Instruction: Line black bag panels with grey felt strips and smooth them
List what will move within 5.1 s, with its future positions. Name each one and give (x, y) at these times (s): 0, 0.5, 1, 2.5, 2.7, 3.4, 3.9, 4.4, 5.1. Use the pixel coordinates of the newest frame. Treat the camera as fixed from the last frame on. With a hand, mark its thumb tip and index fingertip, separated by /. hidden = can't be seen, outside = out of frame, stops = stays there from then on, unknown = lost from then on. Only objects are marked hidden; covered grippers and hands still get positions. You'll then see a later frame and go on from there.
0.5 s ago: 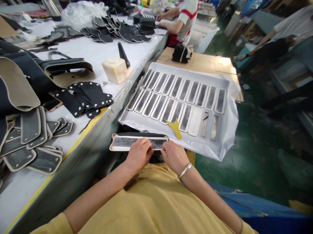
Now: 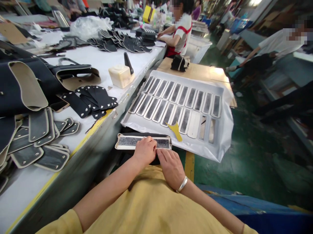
left hand: (155, 148)/(155, 149) (142, 149)/(142, 151) (141, 147)/(141, 150) (118, 143)/(119, 138) (115, 144)/(116, 144) (119, 142)/(119, 133) (134, 146)/(135, 130) (154, 140)/(162, 134) (165, 151)/(162, 133)
right hand: (162, 155)/(158, 149) (161, 160)/(156, 150) (155, 160)/(152, 149) (129, 151)/(129, 138) (126, 150)/(126, 137) (128, 154)/(127, 136) (168, 136)/(168, 125) (180, 131)/(182, 128) (173, 134)/(174, 134)

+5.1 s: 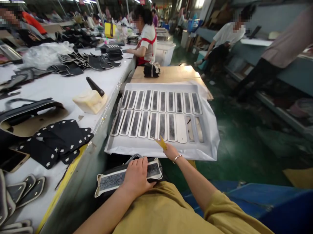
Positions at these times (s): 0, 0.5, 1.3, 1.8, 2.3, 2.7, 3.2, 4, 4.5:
black bag with grey felt base strip: (128, 177) (129, 179) (128, 178) (130, 178) (128, 177) (127, 178) (128, 181) (132, 178) (135, 179)
yellow forked plastic tool: (162, 144) hidden hidden (174, 168) (168, 164) (164, 160) (162, 161) (165, 164) (167, 167)
left hand: (154, 181)/(146, 158) (156, 186)/(155, 158) (156, 188)/(161, 165) (154, 157)/(158, 157) (152, 146)/(162, 165) (147, 144)/(160, 161) (149, 154)/(151, 163) (153, 158)/(151, 167) (156, 161)/(157, 167)
right hand: (162, 150)/(163, 149) (170, 161)/(172, 166) unknown

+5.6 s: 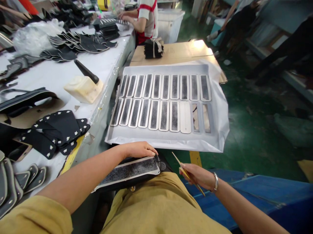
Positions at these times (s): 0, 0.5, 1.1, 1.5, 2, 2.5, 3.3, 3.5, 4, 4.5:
black bag with grey felt base strip: (130, 171) (130, 172) (126, 173) (126, 173) (124, 173) (124, 173) (125, 171) (126, 169) (126, 170) (123, 176)
yellow forked plastic tool: (187, 174) (189, 189) (186, 184) (177, 182) (172, 176) (177, 168) (166, 155) (166, 153) (166, 153) hidden
left hand: (154, 154)/(158, 155) (154, 155)/(159, 156) (156, 174)/(155, 150) (154, 172)/(157, 150) (151, 170)/(158, 151) (152, 176)/(150, 149) (152, 171)/(150, 151) (154, 173)/(150, 151) (149, 176)/(151, 152) (152, 176)/(151, 153)
right hand: (180, 161)/(181, 173) (188, 187)/(180, 182) (181, 185)/(180, 181) (170, 182)/(173, 179) (164, 178)/(167, 174) (172, 169)/(173, 172) (155, 151)/(151, 152) (153, 151)/(150, 152) (152, 152)/(148, 153) unknown

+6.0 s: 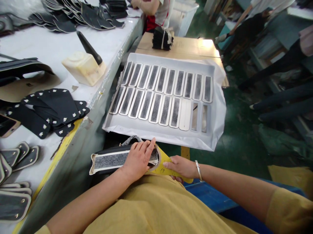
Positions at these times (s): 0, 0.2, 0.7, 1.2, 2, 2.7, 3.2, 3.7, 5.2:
black bag with grey felt base strip: (124, 160) (124, 159) (123, 158) (124, 162) (120, 164) (113, 171) (125, 163) (125, 162) (123, 160)
yellow forked plastic tool: (167, 166) (166, 167) (162, 163) (191, 155) hidden hidden (194, 158) (188, 158) (105, 147)
left hand: (148, 162)/(155, 139) (148, 167)/(156, 141) (149, 168)/(153, 138) (153, 168)/(152, 144) (147, 164)/(150, 149) (147, 168)/(150, 148) (157, 167)/(157, 147) (157, 168)/(155, 147) (74, 162)/(97, 151)
right hand: (161, 164)/(168, 174) (160, 164)/(164, 174) (156, 161)/(159, 168) (185, 150)/(179, 151) unknown

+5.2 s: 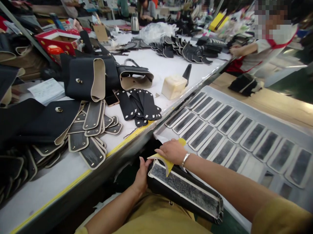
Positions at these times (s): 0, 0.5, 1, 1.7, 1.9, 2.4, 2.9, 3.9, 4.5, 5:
black bag with grey felt base strip: (185, 190) (186, 189) (185, 188) (185, 181) (186, 186) (180, 190) (183, 194) (184, 182) (184, 182) (189, 183)
yellow forked plastic tool: (168, 161) (162, 154) (163, 155) (167, 164) (172, 171) (175, 193) (179, 227) (142, 187) (145, 183) (149, 183)
left hand: (142, 157)/(158, 158) (147, 157)/(154, 160) (144, 161)/(149, 161) (152, 156)/(158, 155) (157, 157)/(163, 157) (160, 164)/(160, 165) (141, 163)/(151, 164) (138, 155)/(152, 153) (150, 153)/(160, 154) (154, 155)/(161, 155)
right hand: (156, 150)/(163, 152) (148, 153)/(154, 152) (149, 152)/(155, 152) (154, 154)/(160, 157) (161, 158)/(166, 162) unknown

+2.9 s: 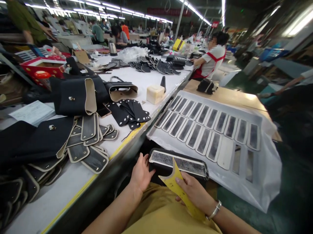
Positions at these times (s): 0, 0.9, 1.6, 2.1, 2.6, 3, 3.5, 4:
black bag with grey felt base strip: (179, 166) (177, 160) (177, 157) (181, 158) (183, 160) (179, 163) (177, 165) (178, 168)
yellow forked plastic tool: (180, 188) (147, 171) (148, 169) (151, 167) (155, 167) (179, 173) (218, 170) (218, 160)
left hand: (142, 153)/(150, 153) (138, 150)/(149, 147) (148, 144)/(156, 144) (151, 145)/(157, 146) (156, 147)/(159, 146) (149, 150)/(153, 149) (154, 154)/(155, 148) (161, 149)/(161, 150)
right hand: (172, 177)/(173, 179) (145, 164)/(142, 170) (144, 161)/(141, 169) (148, 160)/(144, 169) (151, 159)/(148, 168) (172, 169)/(169, 173) (210, 161)/(205, 165) (212, 162)/(215, 163)

